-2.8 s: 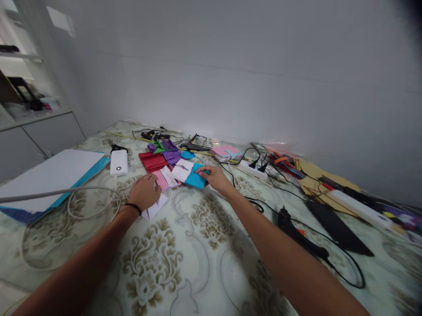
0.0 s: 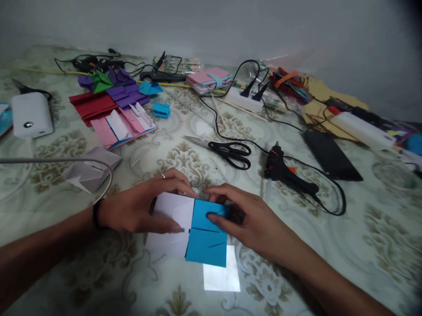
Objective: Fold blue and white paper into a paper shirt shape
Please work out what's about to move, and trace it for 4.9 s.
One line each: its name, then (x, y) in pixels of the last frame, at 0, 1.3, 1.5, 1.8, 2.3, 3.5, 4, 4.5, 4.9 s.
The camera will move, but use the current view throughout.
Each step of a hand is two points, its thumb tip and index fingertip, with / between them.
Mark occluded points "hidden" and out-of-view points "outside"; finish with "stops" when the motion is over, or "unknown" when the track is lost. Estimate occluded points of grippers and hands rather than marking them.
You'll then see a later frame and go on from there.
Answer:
blue and white folded paper: (191, 229) (189, 200) (188, 200) (191, 200) (188, 196) stops
left hand: (183, 228)/(198, 200) (167, 178)/(171, 174) (167, 178)/(171, 175) (167, 175)/(172, 175) (153, 181)/(164, 195) (178, 198)/(183, 186) (167, 195)/(176, 185) (181, 207)/(178, 197) (176, 200)/(177, 199)
right hand: (210, 212)/(202, 195) (214, 216)/(214, 216) (212, 216)/(213, 216) (209, 223)/(214, 225) (210, 222)/(212, 224) (211, 219)/(206, 218) (223, 204)/(211, 196) (216, 207)/(203, 199) (219, 206)/(206, 200)

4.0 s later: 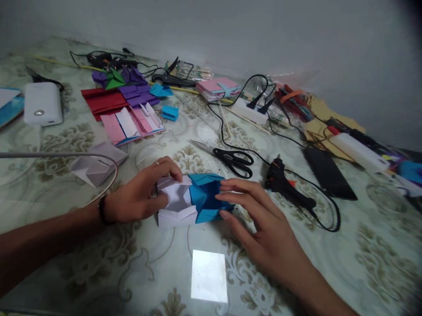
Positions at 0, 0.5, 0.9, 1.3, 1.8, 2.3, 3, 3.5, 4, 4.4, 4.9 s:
left hand: (173, 195)/(182, 187) (183, 209)/(182, 198) (178, 202)/(180, 200) (178, 201)/(197, 197) (179, 201)/(197, 202) (181, 202)/(195, 205) (180, 201)/(195, 199) (179, 202)/(190, 203) (180, 200)/(181, 200) (180, 201)/(194, 200) (185, 218)/(202, 208)
right hand: (226, 209)/(215, 200) (218, 212)/(206, 203) (222, 211)/(210, 204) (213, 216)/(204, 191) (215, 216)/(204, 203) (223, 212)/(211, 196) (211, 222)/(202, 205) (212, 224)/(202, 219) (211, 227)/(201, 223) (211, 224)/(198, 211) (210, 224)/(196, 210)

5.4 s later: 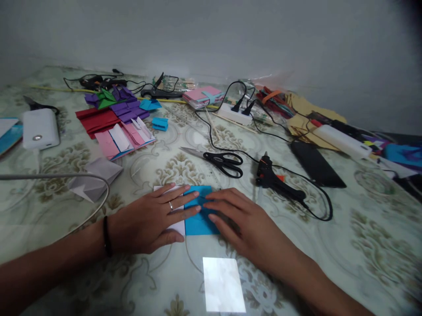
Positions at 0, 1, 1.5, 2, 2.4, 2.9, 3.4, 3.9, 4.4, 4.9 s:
clear plastic ruler: hidden (236, 207) (246, 216) (243, 216) (245, 212) (231, 197) (235, 194) (236, 198) (234, 199) (230, 194)
right hand: (212, 213)/(202, 207) (224, 192)/(218, 177) (231, 199)/(224, 178) (231, 198)/(223, 182) (232, 191)/(233, 193) (232, 189)/(229, 196) (232, 192)/(232, 198) (233, 191)/(231, 200) (230, 195)/(227, 205) (228, 195)/(227, 209)

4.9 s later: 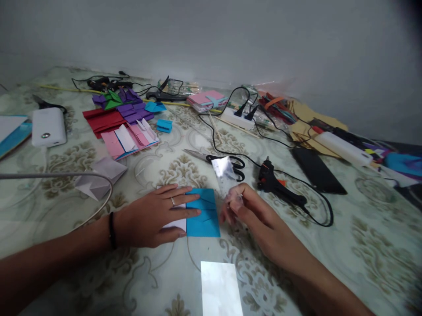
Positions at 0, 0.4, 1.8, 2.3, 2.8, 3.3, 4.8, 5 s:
clear plastic ruler: (233, 197) (235, 195) (234, 204) (245, 202) (245, 200) (246, 202) (246, 196) (251, 197)
right hand: (232, 198)/(231, 211) (233, 192)/(229, 201) (223, 207)/(213, 207) (232, 201)/(222, 197) (234, 194)/(226, 204) (234, 196)/(226, 205) (236, 196)/(229, 204) (241, 192)/(230, 201)

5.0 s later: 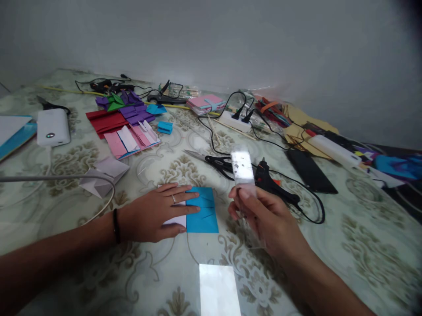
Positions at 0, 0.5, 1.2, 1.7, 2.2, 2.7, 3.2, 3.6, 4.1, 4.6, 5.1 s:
clear plastic ruler: (247, 193) (242, 197) (244, 190) (263, 194) (259, 195) (259, 196) (261, 196) (260, 194) (259, 200) stops
right hand: (237, 189)/(228, 198) (232, 192)/(224, 202) (230, 193)/(224, 188) (230, 192)/(230, 195) (226, 195)/(221, 198) (227, 193)/(223, 197) (229, 192)/(226, 199) (228, 192)/(224, 194) (227, 194)/(223, 199) (229, 193)/(226, 201) (225, 195)/(220, 196)

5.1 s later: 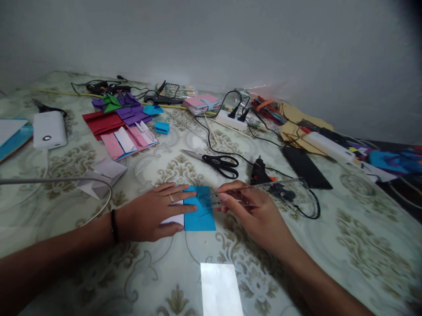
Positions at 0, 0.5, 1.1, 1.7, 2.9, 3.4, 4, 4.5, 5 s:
clear plastic ruler: (253, 196) (254, 194) (253, 198) (257, 199) (258, 202) (262, 204) stops
right hand: (221, 193)/(217, 194) (226, 191)/(222, 194) (219, 196)/(215, 197) (227, 195)/(220, 198) (224, 197)/(217, 199) stops

